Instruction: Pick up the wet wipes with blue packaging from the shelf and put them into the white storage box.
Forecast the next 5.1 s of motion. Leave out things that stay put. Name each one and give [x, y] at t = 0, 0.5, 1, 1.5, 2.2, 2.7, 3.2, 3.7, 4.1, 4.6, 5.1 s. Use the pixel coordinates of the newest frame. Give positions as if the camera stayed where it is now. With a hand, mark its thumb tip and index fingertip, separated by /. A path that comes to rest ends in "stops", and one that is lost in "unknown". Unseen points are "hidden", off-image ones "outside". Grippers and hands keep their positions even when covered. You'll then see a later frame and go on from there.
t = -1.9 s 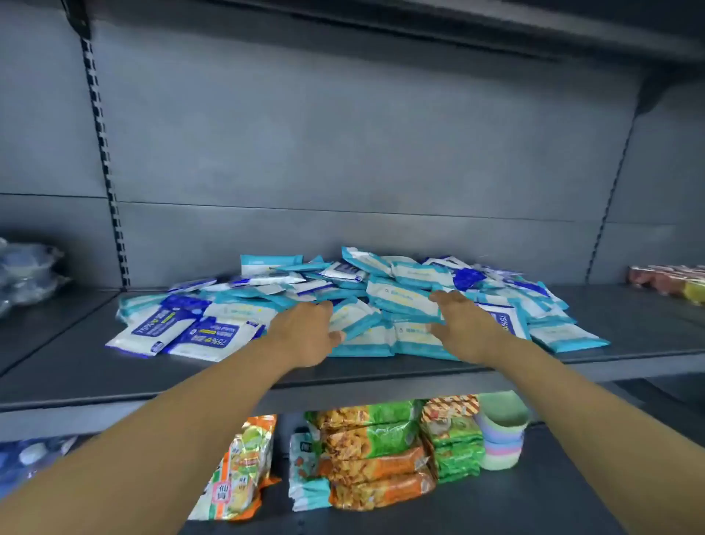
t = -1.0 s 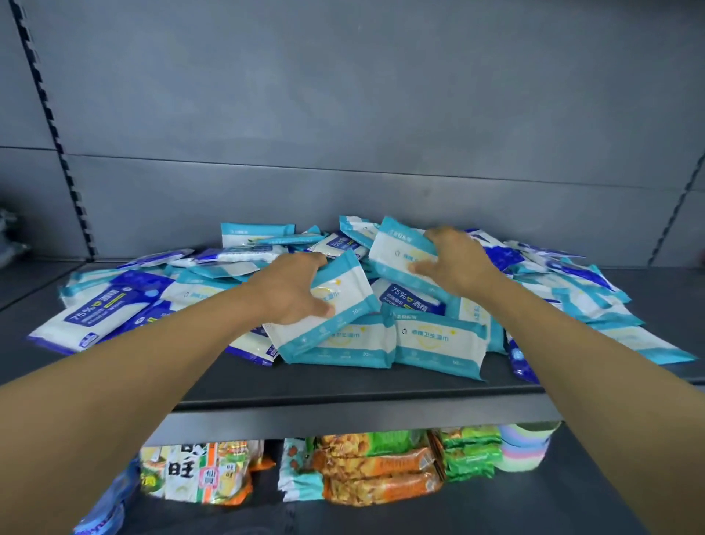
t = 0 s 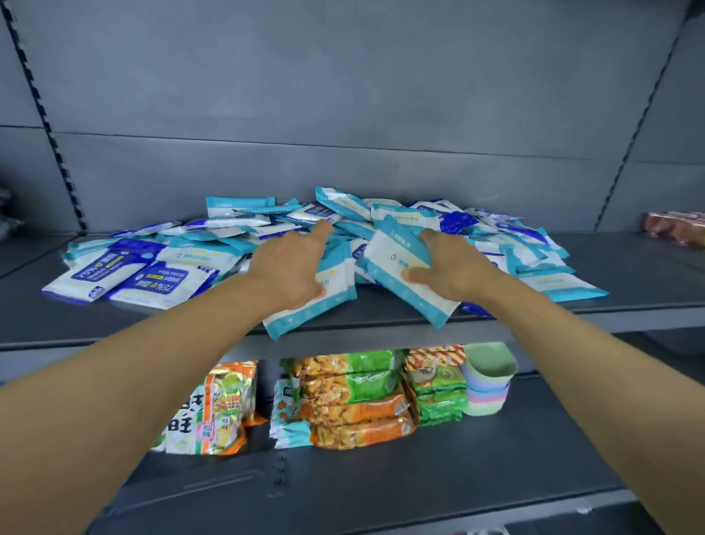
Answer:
teal and white wet wipe packs: [317, 291] [390, 496] outside outside outside outside outside hidden hidden hidden hidden
teal and white wet wipe packs: [410, 271] [533, 494] outside outside outside outside outside hidden hidden hidden hidden
bunch of teal wet wipe packs: hidden [432, 264] [432, 264] [432, 264] [432, 264] [432, 264] [432, 264] [432, 264] [439, 265] [424, 260] [408, 214]
bunch of teal wet wipe packs: [562, 287] [562, 287] [562, 287] [562, 287] [562, 287] [562, 287] [562, 287] [562, 287] [550, 286] [549, 285] [585, 267]
left hand: [323, 284]/[325, 233] [403, 478]/[383, 434] outside outside outside outside [521, 477]/[512, 454] [473, 332]/[467, 316] [440, 265]/[421, 237] [434, 263]/[417, 247] [411, 207]/[404, 205]
right hand: [398, 269]/[416, 237] [509, 469]/[538, 455] outside outside outside outside [580, 501]/[575, 464] [562, 329]/[553, 299] [565, 279]/[572, 258] [544, 302]/[554, 256] [580, 260]/[595, 242]

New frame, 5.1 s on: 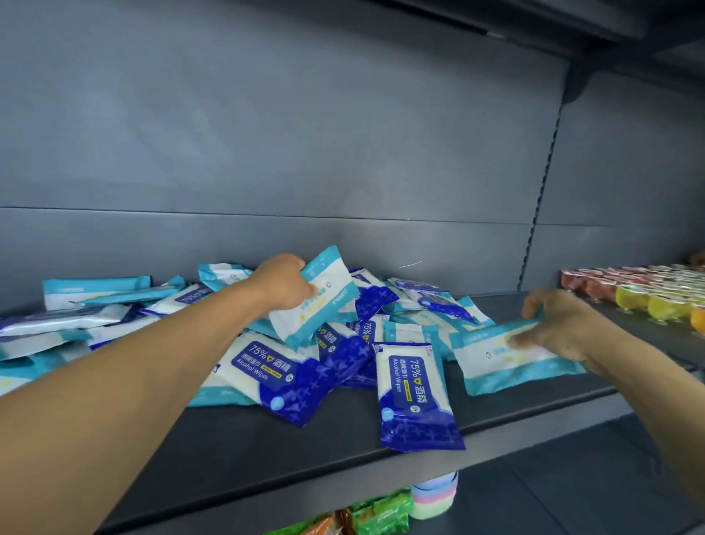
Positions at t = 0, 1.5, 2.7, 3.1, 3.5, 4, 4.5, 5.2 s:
bunch of teal wet wipe packs: [314, 296] [137, 255] [29, 286] [134, 271] [153, 295] [159, 299] [156, 286] [158, 274]
bunch of teal wet wipe packs: [513, 355] [253, 287] [280, 318] [303, 273] [288, 279] [272, 291] [263, 285] [251, 279]
left hand: [315, 288]/[309, 285] [128, 243]/[126, 238] [21, 267]/[20, 271] [128, 258]/[122, 261] [155, 284]/[145, 287] [172, 297]/[148, 284] [168, 294]/[152, 244] [130, 278]/[127, 243]
right hand: [507, 347]/[520, 325] [246, 278]/[276, 279] [265, 323]/[286, 306] [293, 268]/[300, 259] [280, 270]/[288, 262] [263, 279]/[275, 271] [254, 277]/[272, 262] [246, 282]/[271, 251]

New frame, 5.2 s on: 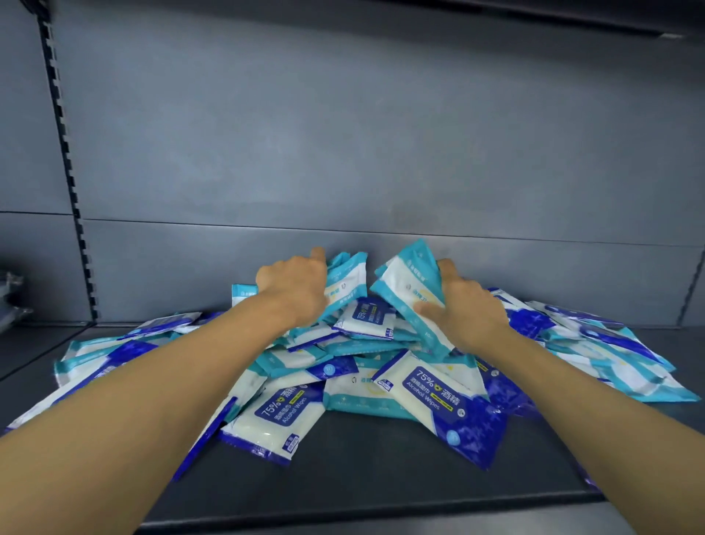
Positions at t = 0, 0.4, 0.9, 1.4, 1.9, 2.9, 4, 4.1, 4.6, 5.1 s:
bunch of teal wet wipe packs: [336, 287] [434, 324] outside outside outside outside hidden hidden hidden hidden
bunch of teal wet wipe packs: [416, 296] [580, 354] outside outside outside outside hidden hidden hidden hidden
left hand: [317, 289]/[313, 258] [441, 329]/[401, 283] outside outside outside outside outside outside [495, 448]/[477, 410] [451, 434]/[452, 370]
right hand: [415, 299]/[436, 270] [570, 354]/[603, 316] outside outside outside outside outside outside [657, 457]/[676, 423] [573, 429]/[619, 412]

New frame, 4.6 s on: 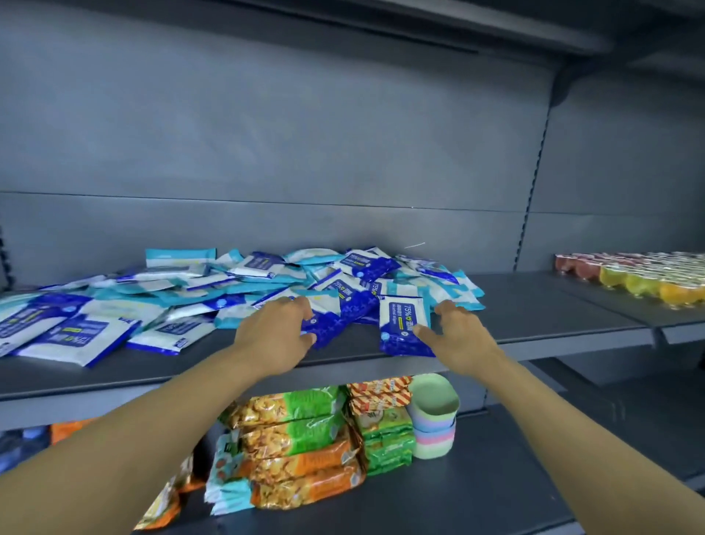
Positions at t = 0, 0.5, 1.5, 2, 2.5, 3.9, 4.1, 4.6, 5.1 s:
bunch of blue alcohol wipe packs: [303, 314] [308, 320] [261, 255] [264, 268] [253, 259] outside outside outside outside
bunch of blue alcohol wipe packs: [404, 324] [406, 321] [361, 279] [362, 255] [356, 249] outside outside outside outside
left hand: [315, 328]/[311, 309] [307, 335]/[317, 298] [270, 240]/[263, 248] [272, 255]/[258, 253] [266, 244]/[255, 232] outside outside outside outside
right hand: [412, 324]/[435, 309] [387, 325]/[418, 312] [359, 276]/[368, 269] [354, 251]/[364, 251] [354, 246]/[369, 235] outside outside outside outside

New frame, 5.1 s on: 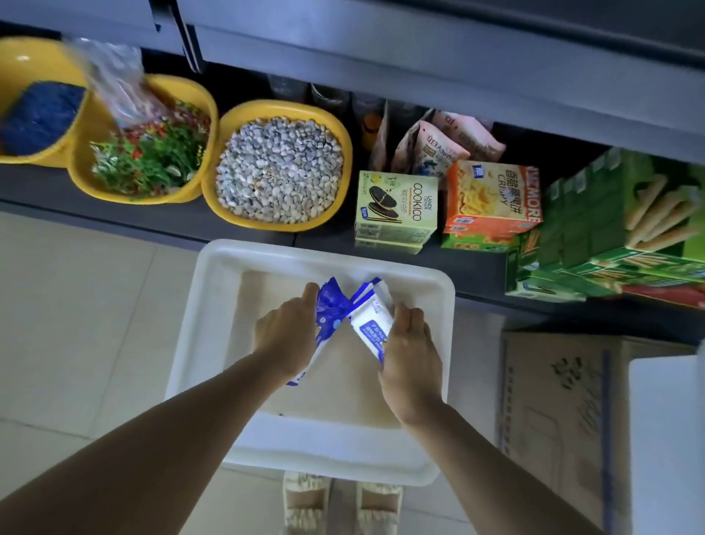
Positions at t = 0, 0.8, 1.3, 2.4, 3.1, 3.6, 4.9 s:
bunch of blue alcohol wipe packs: [322, 325] [277, 293] [266, 280] hidden hidden hidden hidden
bunch of blue alcohol wipe packs: [374, 322] [348, 339] [284, 327] hidden hidden hidden hidden
left hand: [309, 322]/[309, 296] [221, 275]/[240, 258] [207, 303]/[221, 277] unknown
right hand: [378, 373]/[392, 321] [347, 351]/[336, 318] [265, 329]/[267, 297] unknown

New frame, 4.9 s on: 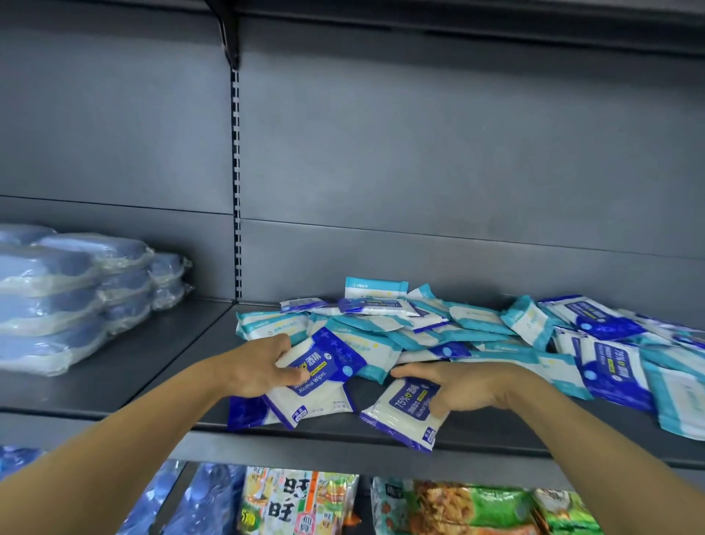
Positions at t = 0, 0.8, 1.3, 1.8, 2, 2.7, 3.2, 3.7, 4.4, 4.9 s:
bunch of blue alcohol wipe packs: [308, 377] [270, 350] [290, 283] [299, 297] [297, 285] [287, 292] [209, 346] outside outside outside
bunch of blue alcohol wipe packs: [410, 408] [408, 360] [390, 300] [412, 292] [434, 300] [424, 303] [370, 351] outside outside outside
left hand: [311, 373]/[293, 366] [274, 341]/[273, 344] [294, 269]/[293, 277] [309, 285]/[299, 291] [308, 271]/[295, 279] [297, 276]/[290, 288] [206, 333]/[212, 340] outside outside outside
right hand: [426, 414]/[385, 372] [412, 354]/[419, 354] [379, 288]/[381, 294] [397, 282]/[403, 282] [420, 286]/[428, 292] [413, 288]/[423, 288] [365, 323]/[387, 324] outside outside outside

